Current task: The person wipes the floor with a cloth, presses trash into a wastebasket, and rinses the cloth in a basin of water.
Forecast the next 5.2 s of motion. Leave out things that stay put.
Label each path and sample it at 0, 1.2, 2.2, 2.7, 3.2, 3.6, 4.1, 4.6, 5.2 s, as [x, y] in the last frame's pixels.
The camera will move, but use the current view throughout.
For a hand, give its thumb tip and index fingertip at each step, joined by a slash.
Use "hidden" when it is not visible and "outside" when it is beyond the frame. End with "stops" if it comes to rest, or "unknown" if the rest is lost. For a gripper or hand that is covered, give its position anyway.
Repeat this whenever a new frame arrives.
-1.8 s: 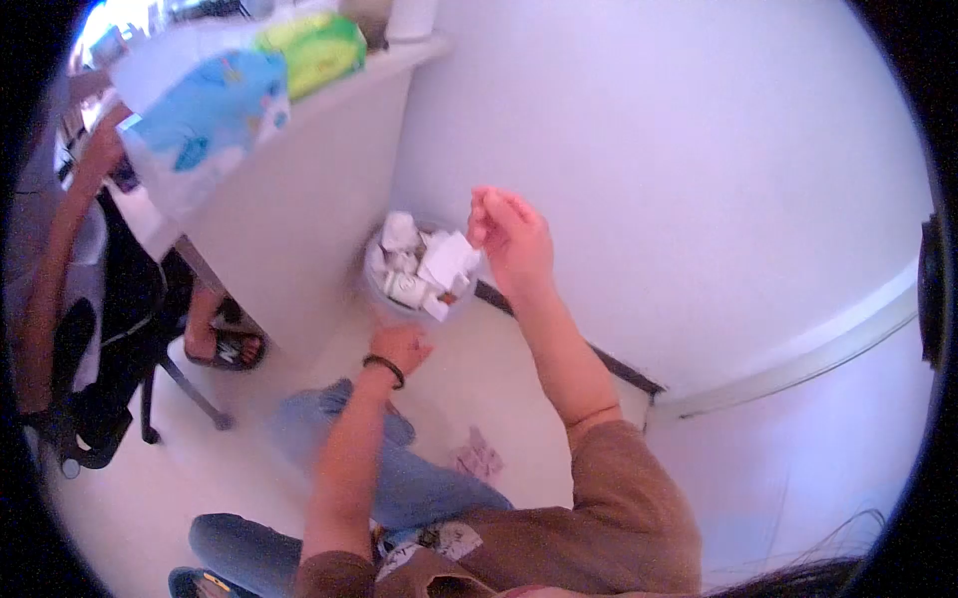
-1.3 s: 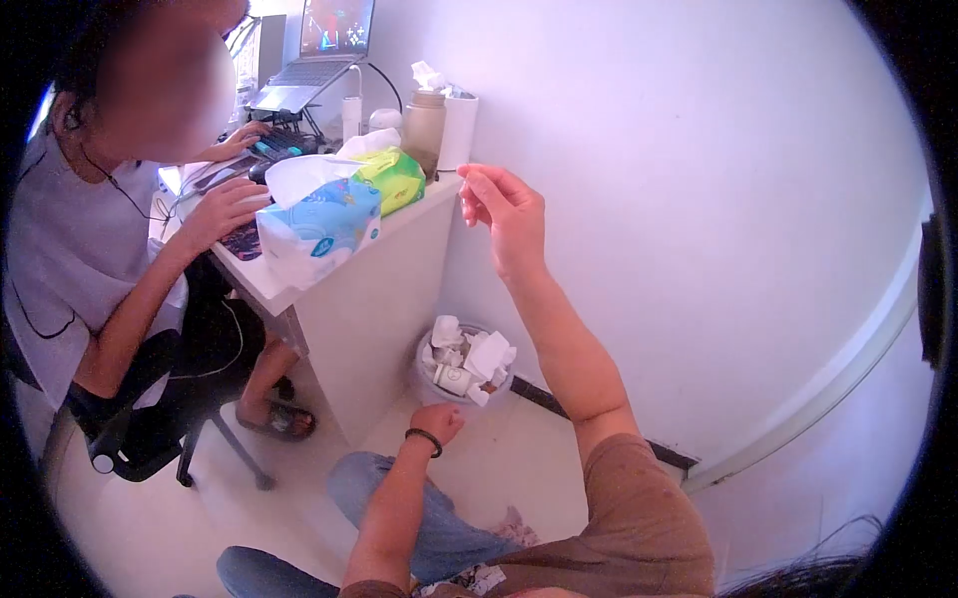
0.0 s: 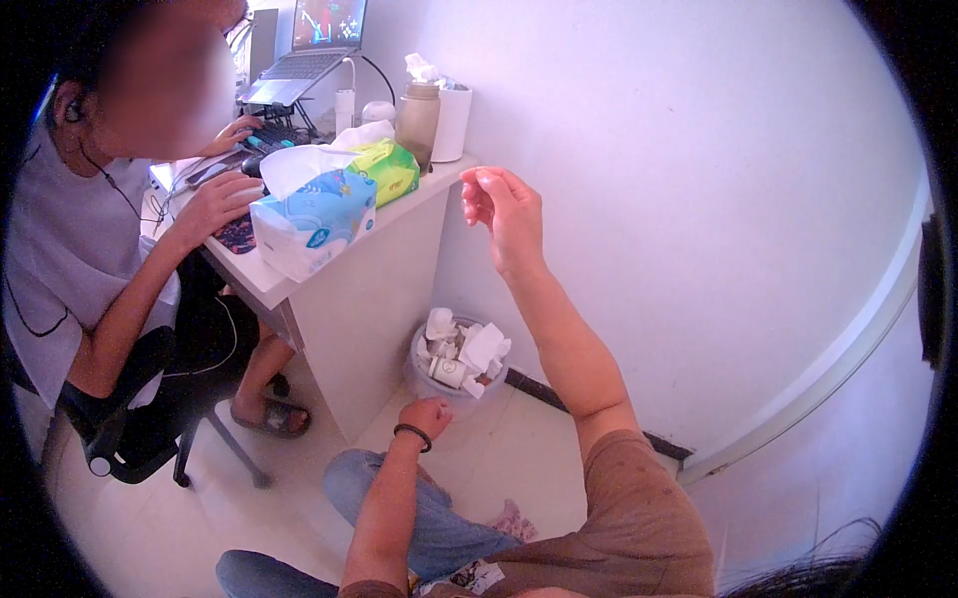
left hand: [450, 416]/[444, 407] [462, 409]/[457, 398] [470, 410]/[466, 399] [468, 410]/[462, 399] [470, 411]/[464, 397] [469, 409]/[462, 395] [468, 408]/[463, 393] [466, 407]/[459, 392] [461, 403]/[454, 389]
right hand: [484, 174]/[466, 179] [498, 373]/[499, 374] [666, 385]/[649, 427] [672, 396]/[654, 422] [596, 377]/[580, 391] [471, 382]/[476, 358] [466, 367]/[469, 366] [465, 383]/[467, 381] [461, 387]/[457, 373]

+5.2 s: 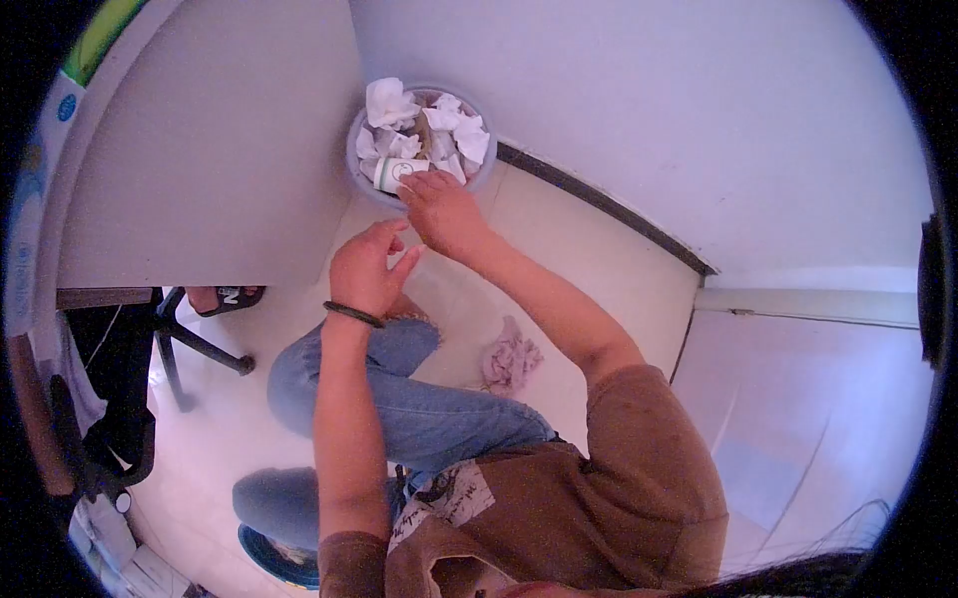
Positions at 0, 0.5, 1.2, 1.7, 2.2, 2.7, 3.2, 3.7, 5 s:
pink cloth: [512, 360] [512, 360] [514, 345] [571, 243] [507, 235] [560, 337] [516, 293] [487, 353] [490, 234]
left hand: [416, 252]/[403, 228] [414, 262]/[402, 236] [444, 285]/[433, 249] [441, 295]/[429, 253] [446, 289]/[436, 247] [438, 297]/[435, 260] [410, 298]/[403, 258] [407, 320]/[394, 280] [404, 332]/[385, 283]
right hand: [419, 210]/[410, 189] [408, 228]/[402, 206] [512, 345]/[517, 327] [562, 235]/[580, 228] [503, 257]/[492, 239] [546, 338]/[557, 320] [512, 309]/[523, 283] [475, 363]/[486, 340] [482, 240]/[481, 216]

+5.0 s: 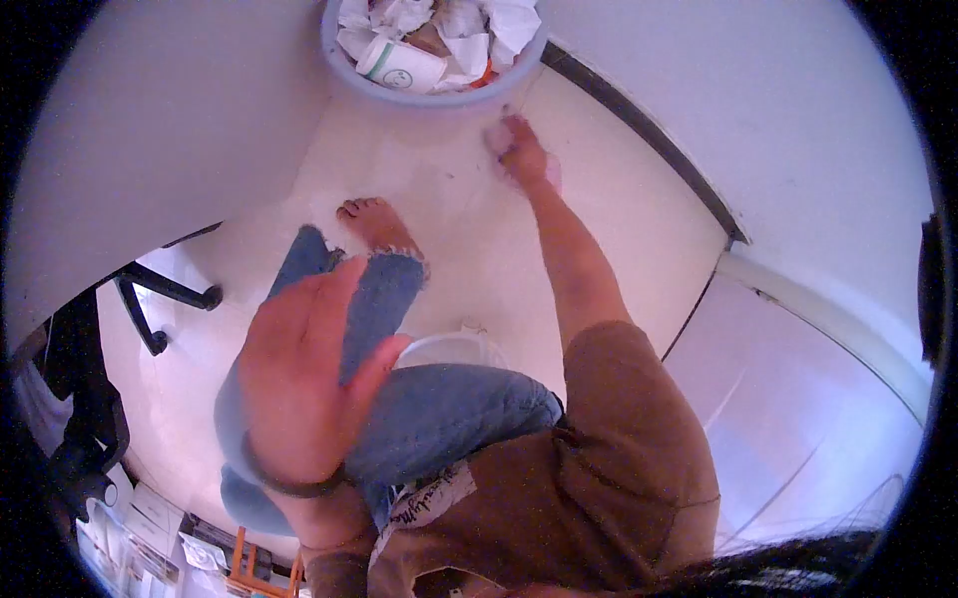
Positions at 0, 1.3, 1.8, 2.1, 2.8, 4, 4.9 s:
pink cloth: [516, 147] [557, 250] [557, 250] [557, 250] [557, 250] [557, 250] [538, 103]
left hand: [395, 345]/[358, 260] [404, 351]/[369, 271] [399, 343]/[358, 261] [397, 346]/[354, 270] [380, 332]/[336, 267] [392, 321]/[357, 255] [400, 303]/[366, 229]
right hand: [503, 151]/[505, 121] [485, 223]/[483, 201] [447, 192]/[447, 188] [452, 189]/[454, 184] [489, 37]/[493, 30] [546, 136]/[555, 116] [522, 115]/[544, 93]

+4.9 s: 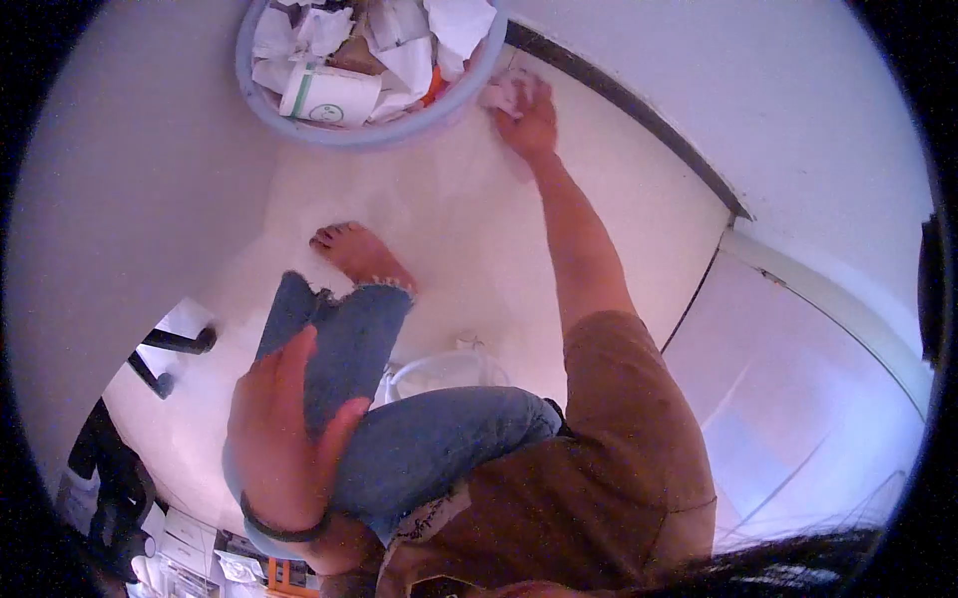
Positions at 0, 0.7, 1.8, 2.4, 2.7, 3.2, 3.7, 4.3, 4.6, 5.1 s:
pink cloth: [509, 99] [463, 187] [467, 233] [454, 253] [459, 270] [443, 277] [475, 291] [500, 283] [448, 309] [440, 246]
left hand: [360, 403]/[307, 335] [361, 431]/[306, 376] [338, 442]/[284, 395] [353, 432]/[299, 381] [357, 444]/[305, 402] [334, 447]/[284, 408] [326, 439]/[280, 401] [340, 447]/[292, 413] [348, 463]/[297, 432] [268, 569]/[223, 544]
right hand: [494, 111]/[516, 83] [458, 209]/[458, 165] [482, 233]/[486, 216] [464, 264]/[461, 233] [471, 290]/[474, 253] [448, 293]/[444, 267] [471, 285]/[466, 270] [505, 300]/[509, 261] [454, 308]/[447, 288] [459, 244]/[451, 228]

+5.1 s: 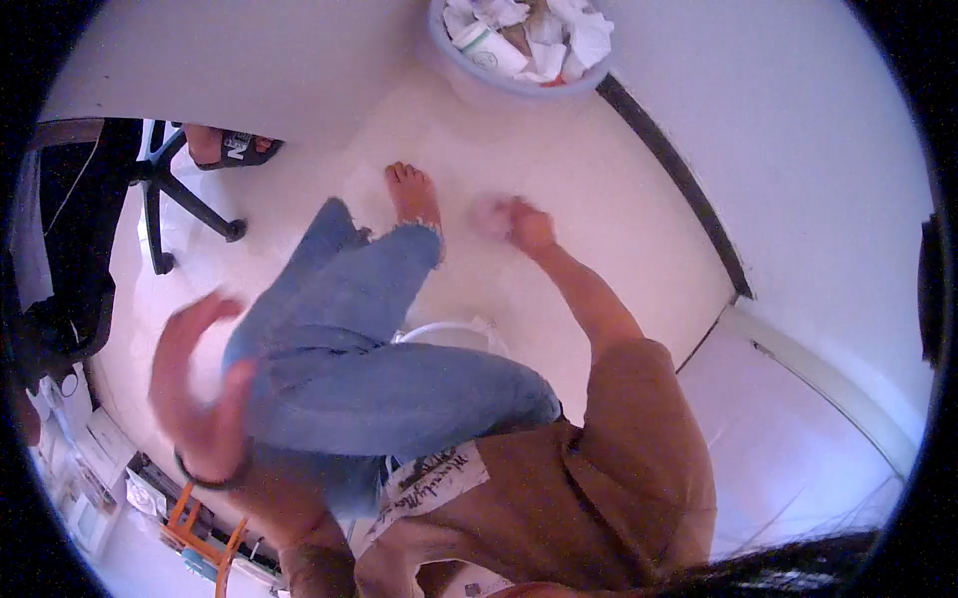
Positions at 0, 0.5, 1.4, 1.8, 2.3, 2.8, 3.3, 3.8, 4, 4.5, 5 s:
pink cloth: [497, 215] [447, 227] [487, 268] [369, 114] [316, 257] [348, 341] [366, 299] [458, 326] [366, 266] [400, 167] [293, 305]
left hand: [243, 356]/[212, 294] [180, 404]/[176, 392] [208, 446]/[192, 431] [207, 490]/[191, 481] [224, 503]/[200, 490] [206, 478]/[187, 461] [218, 489]/[195, 472] [228, 496]/[200, 478] [227, 492]/[199, 475] [217, 474]/[192, 454] [186, 423]/[168, 401]
right hand: [508, 225]/[507, 209] [465, 237]/[448, 222] [498, 281]/[499, 267] [380, 155]/[410, 112] [324, 258]/[315, 235] [354, 333]/[341, 336] [374, 294]/[368, 290] [462, 322]/[458, 314] [384, 281]/[375, 265] [393, 176]/[398, 165] [298, 310]/[289, 303]

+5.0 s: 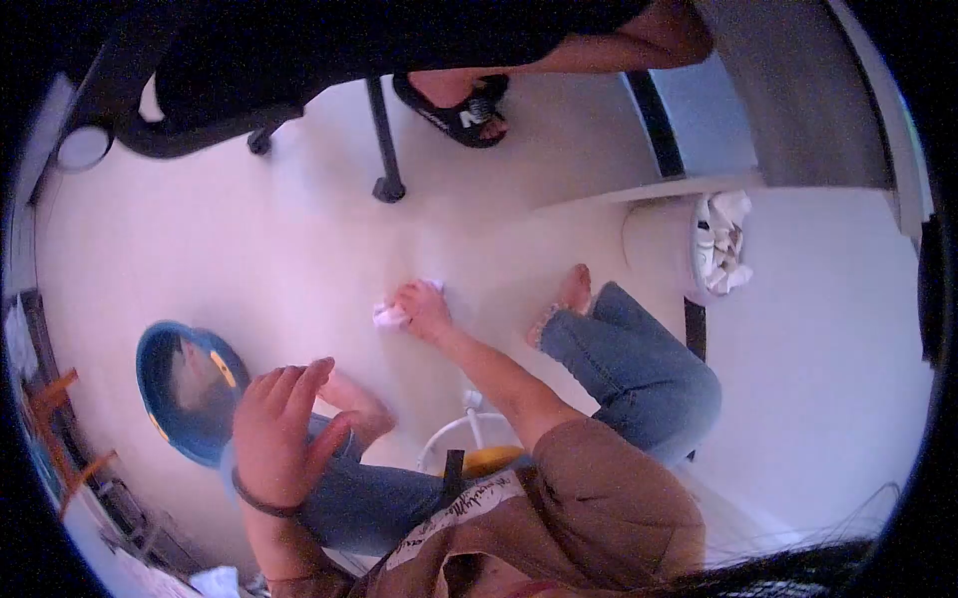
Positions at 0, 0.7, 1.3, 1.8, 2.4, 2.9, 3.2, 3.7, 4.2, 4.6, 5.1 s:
pink cloth: [404, 306] [481, 407] [670, 538] [479, 550] [559, 465] [587, 472] [536, 432] [607, 458] [565, 422] [594, 423] [528, 434]
left hand: [353, 416]/[325, 363] [451, 438]/[472, 403] [407, 346]/[411, 315] [395, 379]/[391, 352] [458, 414]/[454, 389] [469, 376]/[469, 357] [460, 383]/[460, 365] [429, 370]/[424, 360] [404, 372]/[398, 362] [376, 363]/[372, 350] [353, 355]/[353, 339]
right hand: [406, 314]/[401, 302] [484, 411]/[490, 406] [654, 543]/[664, 536] [502, 541]/[494, 541] [547, 474]/[559, 473] [575, 479]/[581, 481] [535, 441]/[545, 428] [603, 456]/[605, 462] [561, 433]/[574, 422] [586, 430]/[594, 428] [535, 444]/[544, 435]

